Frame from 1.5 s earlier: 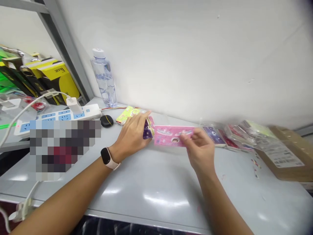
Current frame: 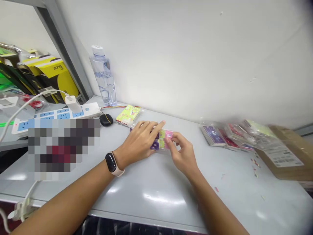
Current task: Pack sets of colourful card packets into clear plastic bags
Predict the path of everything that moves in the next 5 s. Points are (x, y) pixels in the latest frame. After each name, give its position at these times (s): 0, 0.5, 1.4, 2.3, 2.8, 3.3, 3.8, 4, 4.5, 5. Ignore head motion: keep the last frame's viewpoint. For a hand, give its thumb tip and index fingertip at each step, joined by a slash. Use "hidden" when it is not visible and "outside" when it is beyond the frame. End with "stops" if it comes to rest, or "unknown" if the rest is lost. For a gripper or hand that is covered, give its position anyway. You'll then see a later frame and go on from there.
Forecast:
pink card packet: (167, 139) (164, 142) (160, 140) hidden hidden hidden hidden hidden hidden hidden
clear bag filled with card packets: (149, 139) (149, 141) (149, 138) (146, 129) (151, 128) (161, 143) (161, 145) (161, 144) (157, 156) (156, 155)
left hand: (157, 141)/(165, 122) (154, 143)/(166, 130) (152, 139)/(164, 124) (145, 114)/(154, 116) (153, 117)/(147, 124) (162, 127)/(166, 136) (156, 129)/(161, 117) (159, 127)/(161, 133) (161, 130)/(148, 142) (164, 144)/(155, 143)
right hand: (166, 138)/(164, 138) (161, 141)/(160, 146) (164, 142)/(156, 144) (156, 143)/(153, 139) (158, 142)/(162, 141) (177, 133)/(175, 139) (175, 135)/(180, 129) (175, 135)/(170, 140) (172, 134)/(176, 149) (162, 140)/(173, 152)

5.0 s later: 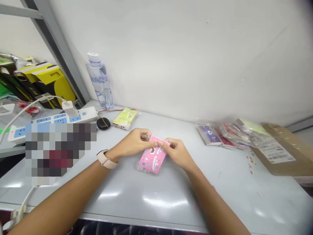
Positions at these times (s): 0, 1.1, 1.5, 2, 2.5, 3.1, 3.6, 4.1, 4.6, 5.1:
clear bag filled with card packets: (153, 156) (159, 147) (153, 136) (152, 135) (146, 125) (141, 119) stops
clear plastic bag: (208, 134) (208, 134) (208, 134) (208, 134) (208, 134) (207, 132) (147, 150) (147, 160) (159, 141) (157, 144)
stack of colourful card packets: (209, 136) (209, 136) (209, 136) (209, 136) (209, 136) (207, 133) (146, 153) (146, 163) (156, 143) (155, 146)
left hand: (161, 146)/(152, 145) (159, 147)/(154, 144) (137, 138)/(149, 131) (145, 141)/(155, 142) (148, 139)/(149, 133) (144, 134)/(146, 123) (153, 142)/(154, 133) (155, 153)/(162, 130) (157, 156)/(156, 126) (154, 153)/(161, 132)
right hand: (158, 142)/(170, 152) (165, 137)/(170, 145) (156, 151)/(156, 140) (157, 148)/(154, 142) (160, 145)/(158, 134) (197, 134)/(200, 133) (179, 134)/(178, 137) (163, 141)/(162, 140) (177, 131)/(180, 132) (162, 142)/(161, 142)

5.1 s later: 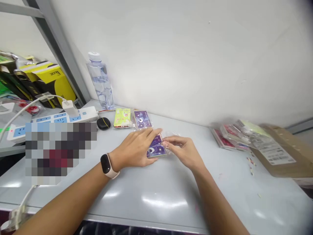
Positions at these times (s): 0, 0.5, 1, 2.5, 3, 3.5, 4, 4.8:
clear plastic bag: (157, 144) (158, 143) (149, 137) (144, 119) (149, 124) (157, 136) (160, 136) (162, 133)
stack of colourful card packets: (155, 146) (157, 144) (168, 135) (154, 159) (156, 160) stops
left hand: (154, 153)/(161, 132) (153, 149)/(160, 132) (153, 144)/(155, 126) (145, 128)/(139, 113) (148, 132)/(144, 117) (153, 145)/(156, 130) (155, 144)/(156, 128) (151, 140)/(154, 116)
right hand: (163, 142)/(161, 142) (162, 145)/(161, 144) (181, 132)/(180, 134) (162, 149)/(164, 155) (169, 141)/(169, 141) (171, 135)/(175, 129) (170, 136)/(167, 140) (178, 129)/(177, 132)

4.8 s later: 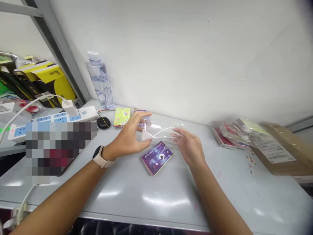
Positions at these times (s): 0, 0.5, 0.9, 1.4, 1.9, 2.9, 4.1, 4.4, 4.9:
clear plastic bag: (161, 132) (157, 134) (159, 134) (157, 134) (145, 123) (140, 116) (159, 134) (160, 134) (161, 139)
left hand: (151, 139)/(154, 115) (156, 144)/(152, 106) (162, 149)/(157, 109) (163, 145)/(161, 124) (159, 138)/(153, 116) (148, 121)/(138, 105) (162, 157)/(159, 121) (159, 150)/(157, 128) (159, 154)/(157, 132)
right hand: (178, 128)/(176, 131) (169, 132)/(169, 135) (169, 133)/(168, 137) (167, 134)/(167, 136) (170, 131)/(172, 136) (176, 134)/(178, 139) (171, 134)/(183, 150) (180, 126)/(189, 143) (189, 109)/(191, 128)

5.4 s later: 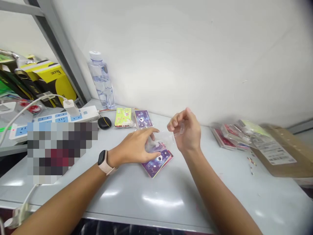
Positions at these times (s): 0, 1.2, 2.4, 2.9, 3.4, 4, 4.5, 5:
clear plastic bag: (160, 141) (161, 141) (154, 125) (153, 127) (151, 134) (150, 135) (151, 136) (149, 134)
purple card packet: hidden hidden (155, 159) (156, 155) (158, 152) (175, 127) (152, 136) (149, 133)
left hand: (161, 154)/(159, 132) (160, 154)/(159, 133) (150, 136)/(150, 118) (152, 138)/(150, 117) (150, 143)/(148, 120) (150, 144)/(147, 123) (151, 144)/(148, 132) (145, 141)/(146, 129)
right hand: (186, 104)/(182, 122) (189, 105)/(172, 116) (164, 150)/(162, 141) (161, 152)/(162, 145) (162, 148)/(166, 147) (186, 127)/(187, 130) (165, 137)/(162, 135) (162, 150)/(167, 151)

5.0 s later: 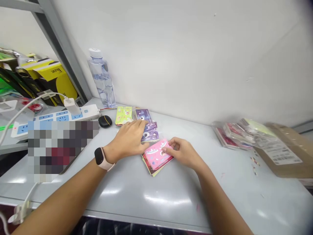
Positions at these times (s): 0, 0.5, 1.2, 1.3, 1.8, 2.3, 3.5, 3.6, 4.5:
pink and red card packets: (158, 153) (166, 148) (173, 132) (172, 133) (169, 136) (165, 139) (153, 138) (153, 137) (151, 130)
left hand: (145, 140)/(147, 128) (148, 139)/(145, 126) (144, 142)/(147, 129) (144, 141)/(146, 130) (148, 140)/(145, 131) (152, 144)/(151, 128) (151, 143)/(150, 131) (151, 143)/(149, 132) (151, 137)/(148, 125)
right hand: (162, 149)/(168, 150) (173, 139)/(175, 145) (183, 128)/(183, 132) (181, 128)/(181, 133) (179, 130)/(179, 134) (174, 133)/(174, 135) (165, 140)/(160, 140) (168, 138)/(164, 138) (165, 148)/(171, 152)

